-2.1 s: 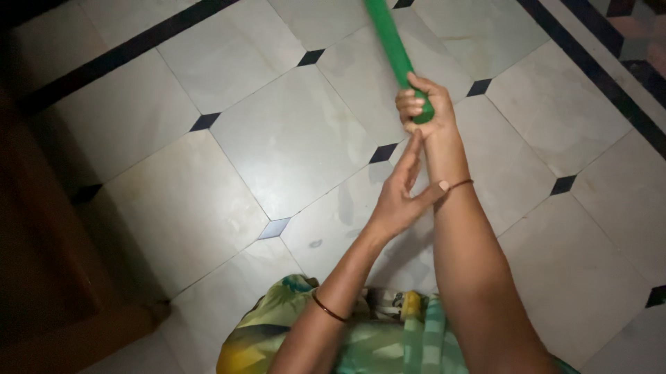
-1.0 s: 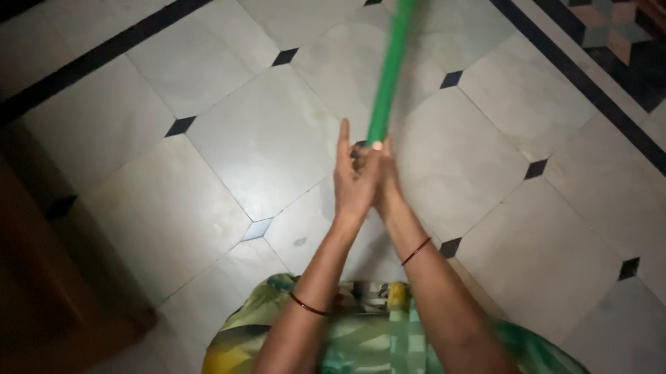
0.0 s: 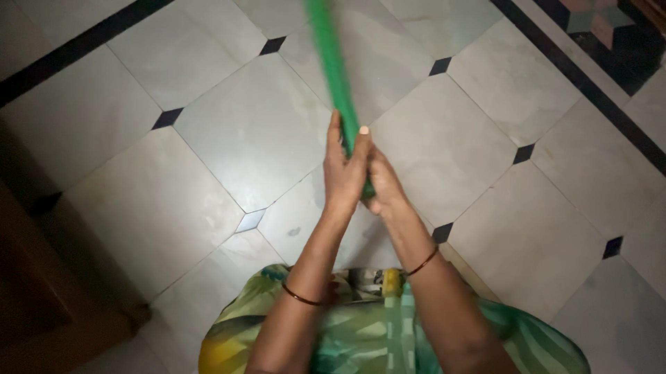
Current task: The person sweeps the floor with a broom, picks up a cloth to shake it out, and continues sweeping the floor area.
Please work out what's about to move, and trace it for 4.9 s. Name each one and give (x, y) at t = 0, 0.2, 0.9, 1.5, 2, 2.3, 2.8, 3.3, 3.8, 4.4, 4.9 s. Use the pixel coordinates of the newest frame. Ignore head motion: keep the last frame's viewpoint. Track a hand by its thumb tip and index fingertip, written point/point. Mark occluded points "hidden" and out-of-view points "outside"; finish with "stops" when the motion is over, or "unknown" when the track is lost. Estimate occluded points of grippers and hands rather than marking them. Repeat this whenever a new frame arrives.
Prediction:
grass broom with green handle: (322, 27) (279, 44) (275, 54) (374, 54) (319, 31) (383, 52) (420, 55) (436, 117) (263, 190) (419, 103) (344, 116)
left hand: (365, 134)/(335, 115) (354, 131)/(320, 118) (366, 131)/(322, 99) (376, 134)/(336, 102) (395, 146)/(361, 114) (415, 156)/(380, 122) (442, 210)/(446, 154) (457, 328)/(496, 312) (490, 326)/(491, 322) (456, 302)/(482, 298) (456, 303)/(464, 293)
right hand: (362, 144)/(352, 133) (353, 146)/(339, 143) (360, 156)/(345, 160) (399, 174)/(399, 155) (389, 161)/(378, 162) (437, 164)/(431, 159) (467, 188)/(448, 149) (438, 165)/(426, 182) (364, 253)/(353, 248) (421, 181)/(421, 164) (385, 207)/(375, 167)

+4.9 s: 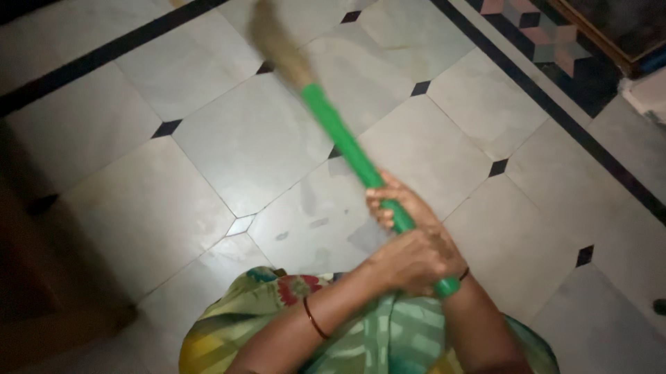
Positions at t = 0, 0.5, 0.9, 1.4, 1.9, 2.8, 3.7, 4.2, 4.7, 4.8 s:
grass broom with green handle: (331, 123) (350, 90) (355, 97) (321, 153) (287, 143) (290, 146) (268, 205) (404, 150) (357, 213) (351, 201)
left hand: (434, 283)/(440, 272) (442, 236)/(413, 247) (433, 236)/(441, 230) (194, 184)/(197, 215) (218, 235)/(201, 254) (257, 228)/(241, 258) outside (336, 180)/(318, 201) (190, 138)/(199, 189) (186, 139)/(195, 170)
right hand: (368, 200)/(359, 168) (361, 150)/(381, 112) (366, 149)/(369, 113) (330, 153)/(315, 115) (275, 138)/(287, 132) (281, 138)/(289, 135) (264, 208)/(262, 201) (398, 150)/(402, 141) (346, 221)/(351, 210) (342, 206)/(349, 198)

